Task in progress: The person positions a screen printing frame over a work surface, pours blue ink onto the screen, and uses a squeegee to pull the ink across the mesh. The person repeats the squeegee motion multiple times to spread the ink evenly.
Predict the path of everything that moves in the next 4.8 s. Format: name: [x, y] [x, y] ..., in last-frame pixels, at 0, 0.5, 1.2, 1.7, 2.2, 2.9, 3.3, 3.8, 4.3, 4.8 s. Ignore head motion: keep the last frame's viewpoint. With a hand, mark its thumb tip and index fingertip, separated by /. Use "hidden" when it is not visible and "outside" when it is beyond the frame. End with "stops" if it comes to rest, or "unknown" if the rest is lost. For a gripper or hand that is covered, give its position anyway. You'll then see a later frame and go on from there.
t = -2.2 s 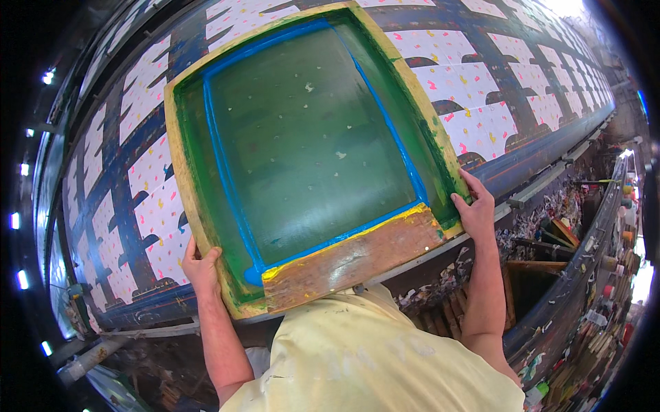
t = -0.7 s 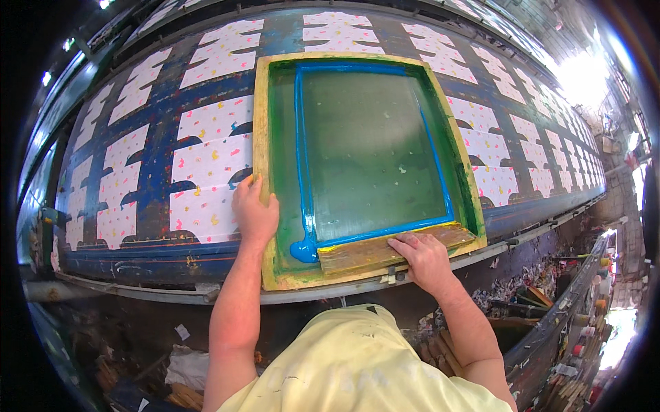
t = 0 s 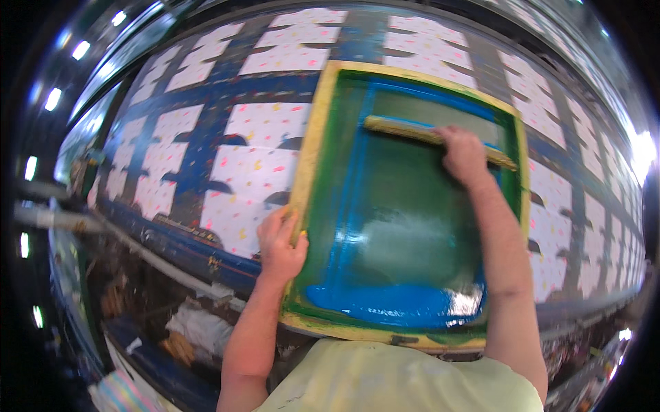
wooden screen printing frame with green mesh: [412, 201] [403, 192] [423, 199] [433, 199] [431, 210] [441, 209] [467, 215] [508, 231] [522, 236] [520, 236]
wooden squeegee with yellow blade: [438, 140] [435, 93] [427, 275] [411, 320] [407, 313] [412, 321] [423, 323] [481, 333] [499, 333] [499, 332]
left hand: [301, 236]/[295, 213] [305, 239]/[299, 218] [317, 221]/[304, 196] [323, 194]/[303, 190] [316, 194]/[296, 195] [311, 202]/[294, 196] [305, 189]/[296, 184] [393, 224]/[380, 218] [426, 238]/[411, 231] [427, 240]/[414, 232]
right hand: [451, 147]/[437, 132] [453, 101]/[440, 87] [436, 281]/[424, 268] [398, 339]/[412, 315] [510, 278]/[526, 258] [523, 274]/[535, 253] [530, 277]/[543, 258] [551, 289]/[562, 273] [559, 287]/[568, 273] [557, 287]/[566, 272]

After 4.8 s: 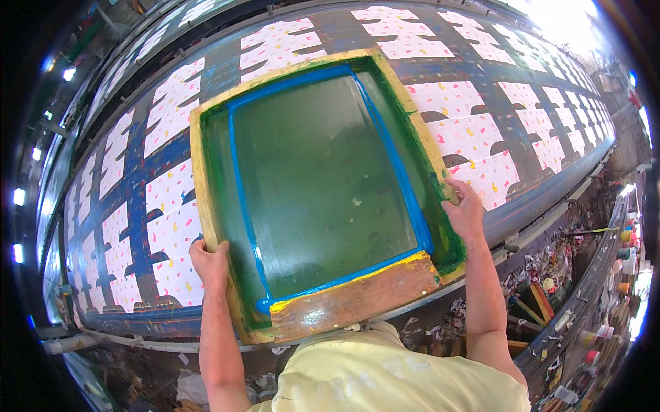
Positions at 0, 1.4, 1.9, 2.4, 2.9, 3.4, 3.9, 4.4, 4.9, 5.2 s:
wooden screen printing frame with green mesh: [318, 185] [323, 189] [335, 187] [336, 188] [339, 184] [335, 182] [333, 179] [344, 188] stops
wooden squeegee with yellow blade: [356, 298] [366, 292] [369, 279] [378, 283] [378, 286] [329, 143] [312, 82] [328, 140] [372, 256] [376, 278]
left hand: [224, 244]/[212, 243] [226, 252]/[213, 231] [239, 242]/[222, 224] [242, 240]/[226, 220] [245, 240]/[224, 223] [244, 241]/[226, 233] [237, 248]/[212, 237] [124, 387]/[134, 390] outside unknown
right hand: [444, 203]/[448, 180] [393, 306]/[382, 294] [385, 280]/[365, 274] [389, 293]/[372, 283] [389, 290]/[371, 279] [336, 143]/[320, 138] [315, 82]/[303, 77] [337, 141]/[323, 135] [375, 265]/[362, 254] [361, 302]/[365, 276]

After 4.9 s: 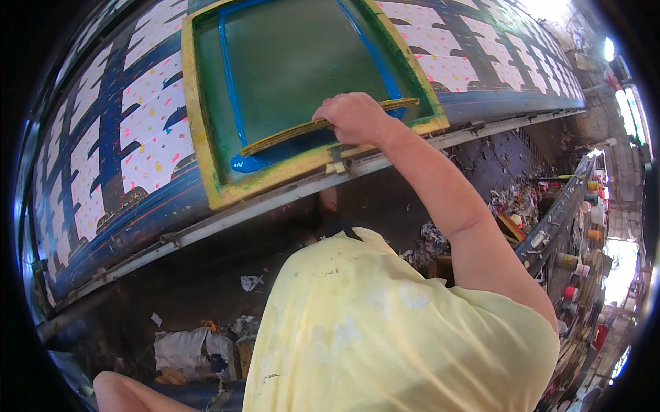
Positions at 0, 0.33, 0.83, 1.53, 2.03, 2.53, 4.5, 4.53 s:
wooden screen printing frame with green mesh: [304, 77] [304, 77] [304, 77] [298, 74] [296, 84] [338, 67] [370, 85] [370, 84]
wooden squeegee with yellow blade: [330, 123] [334, 139] [340, 140] [340, 140] [332, 163] [391, 133] [451, 135] [450, 135]
left hand: outside outside [516, 317]/[538, 290] [161, 83]/[155, 85] [193, 116]/[179, 125] [230, 76]/[217, 79] [345, 79]/[324, 61] [345, 78]/[324, 60]
right hand: [334, 127]/[320, 118] [321, 160]/[324, 136] [433, 108]/[435, 91] [405, 80]/[411, 53] [410, 73]/[409, 54] [452, 64]/[449, 53] [492, 122]/[483, 110] [490, 122]/[481, 111]

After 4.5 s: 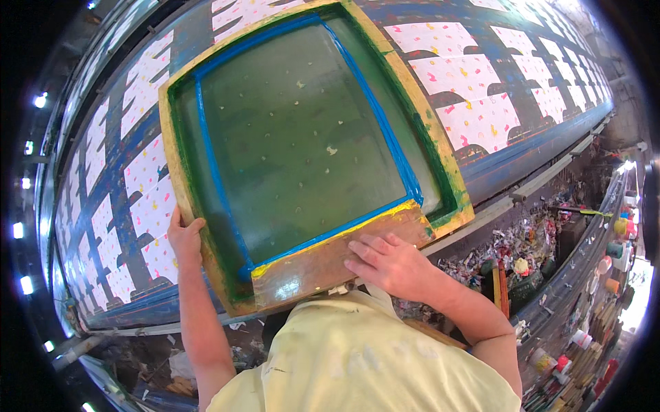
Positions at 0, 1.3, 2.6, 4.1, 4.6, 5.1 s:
wooden screen printing frame with green mesh: [299, 149] [301, 143] [304, 143] [303, 138] [330, 116] [433, 90]
wooden squeegee with yellow blade: [342, 257] [302, 127] [303, 133] [348, 250] [375, 236] [473, 191]
left hand: [201, 221]/[185, 200] [207, 202]/[193, 189] [204, 200]/[188, 190] [204, 206]/[192, 213] [205, 197]/[197, 201] [322, 144]/[305, 143]
right hand: [369, 273]/[352, 258] [312, 130]/[288, 124] [308, 138]/[299, 133] [435, 149]/[439, 115] [463, 127]/[465, 94] [521, 114]/[522, 93]

